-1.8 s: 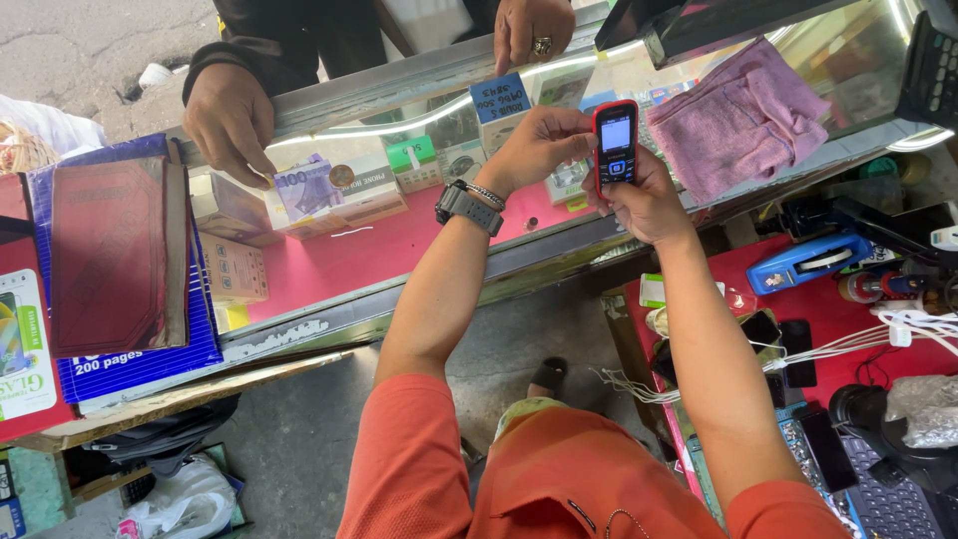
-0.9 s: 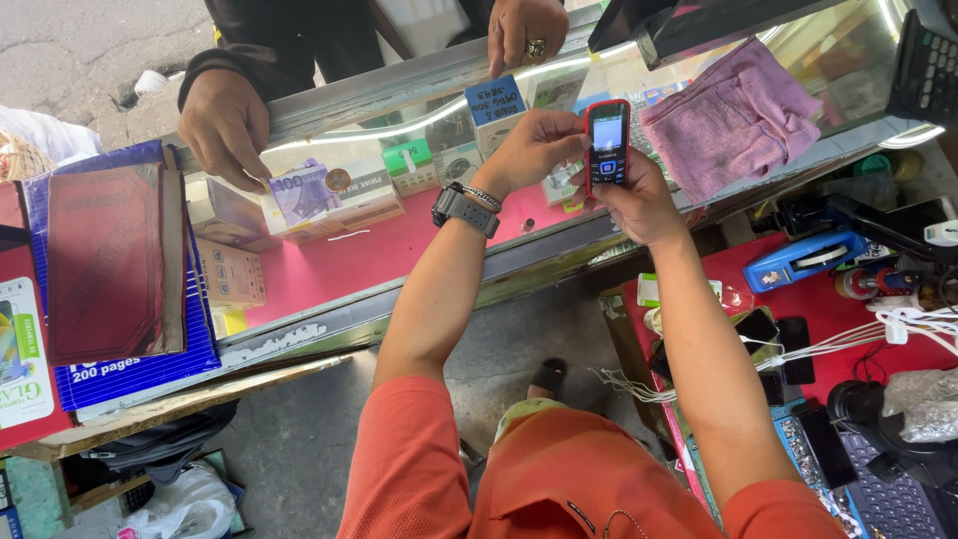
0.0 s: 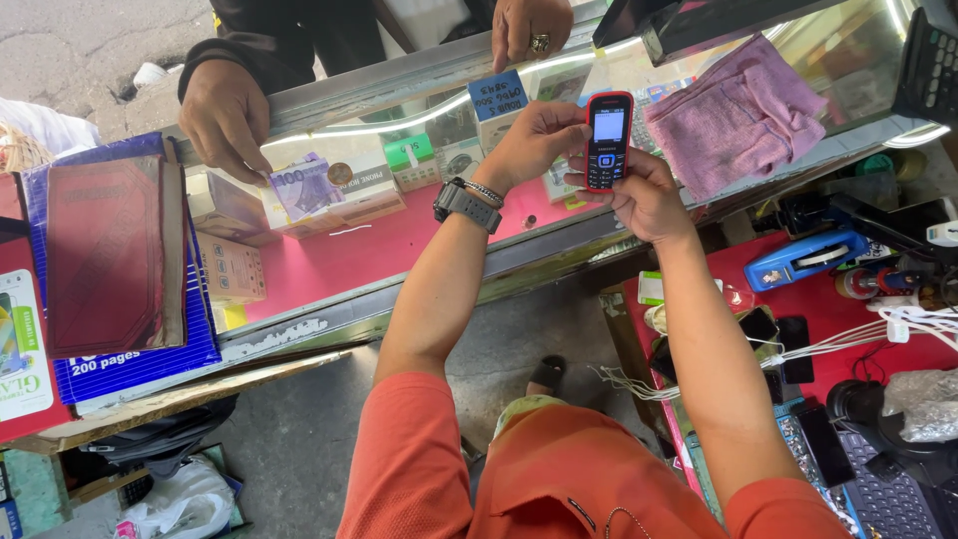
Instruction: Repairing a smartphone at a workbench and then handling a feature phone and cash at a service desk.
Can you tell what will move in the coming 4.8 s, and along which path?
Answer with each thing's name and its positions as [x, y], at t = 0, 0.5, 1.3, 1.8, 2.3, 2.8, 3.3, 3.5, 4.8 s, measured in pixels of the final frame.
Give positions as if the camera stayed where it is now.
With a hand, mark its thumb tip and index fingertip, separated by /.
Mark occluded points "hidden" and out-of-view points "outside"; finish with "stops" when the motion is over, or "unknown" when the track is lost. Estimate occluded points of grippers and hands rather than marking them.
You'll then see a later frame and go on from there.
red and black feature phone: [608, 142] [609, 143] [610, 142] [617, 148] [612, 142] [617, 151] [622, 158] [622, 157] [604, 148]
left hand: [589, 130]/[606, 127] [592, 131]/[606, 126] [592, 131]/[607, 128] [610, 150]/[617, 141] [592, 136]/[605, 131] [605, 148]/[619, 140] [610, 157]/[620, 147] [610, 154]/[618, 145] [593, 137]/[593, 144]
right hand: [607, 184]/[591, 155] [607, 186]/[593, 157] [607, 182]/[595, 159] [599, 184]/[595, 164] [601, 185]/[590, 157] [603, 178]/[596, 162] [598, 176]/[597, 172] [598, 175]/[598, 173] [585, 170]/[584, 165]

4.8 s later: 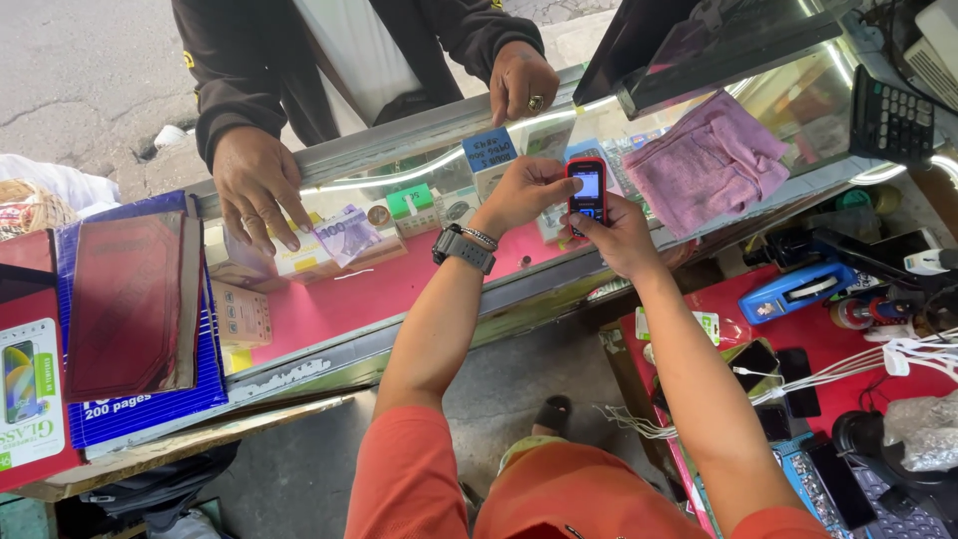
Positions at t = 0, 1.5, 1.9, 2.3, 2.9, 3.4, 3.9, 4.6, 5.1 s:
red and black feature phone: [585, 196] [585, 197] [582, 202] [581, 201] [604, 201] [600, 204] [596, 198] stops
right hand: [568, 216]/[568, 211] [568, 216]/[569, 214] [567, 219]/[567, 217] [563, 220]/[565, 224] [584, 215]/[583, 216] stops

